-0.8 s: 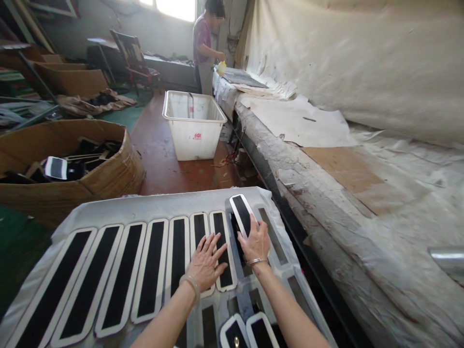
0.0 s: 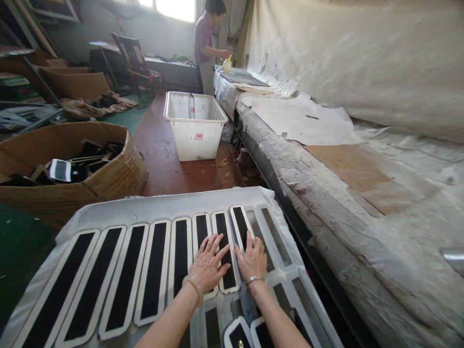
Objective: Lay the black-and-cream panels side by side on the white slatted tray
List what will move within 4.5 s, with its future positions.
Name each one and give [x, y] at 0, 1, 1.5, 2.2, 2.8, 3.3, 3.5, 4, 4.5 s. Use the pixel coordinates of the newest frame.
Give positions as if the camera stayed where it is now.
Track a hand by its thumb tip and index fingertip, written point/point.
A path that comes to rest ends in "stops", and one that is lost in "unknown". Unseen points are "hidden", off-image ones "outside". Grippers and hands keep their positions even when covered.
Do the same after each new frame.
black-and-cream panel: [244, 235] [243, 239] [249, 244] stops
black-and-cream panel: [262, 334] [262, 334] outside [343, 320] [310, 306] [302, 222] [293, 228] [271, 219] [271, 229]
left hand: [229, 265]/[231, 246] [240, 252]/[240, 234] [241, 253]/[240, 235] [249, 259]/[247, 239] [249, 259]/[248, 239] [250, 258]/[248, 238] [249, 258]/[248, 238] [249, 258]/[248, 239] [251, 255]/[252, 238]
right hand: [240, 243]/[250, 232] [249, 256]/[251, 241] outside [349, 311]/[339, 287] [318, 312]/[283, 284] [292, 231]/[300, 210] [283, 235]/[293, 216] [263, 225]/[274, 208] [265, 235]/[276, 221]

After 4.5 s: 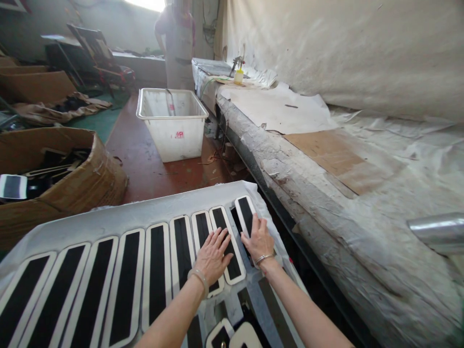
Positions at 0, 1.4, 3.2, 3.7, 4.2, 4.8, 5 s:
black-and-cream panel: [249, 224] [245, 235] stops
black-and-cream panel: [244, 339] [244, 339] hidden [316, 259] [280, 223] [261, 227] [260, 227]
left hand: [231, 254]/[232, 235] [239, 245]/[239, 230] stops
right hand: [245, 231]/[256, 214] [268, 309]/[268, 288] unknown

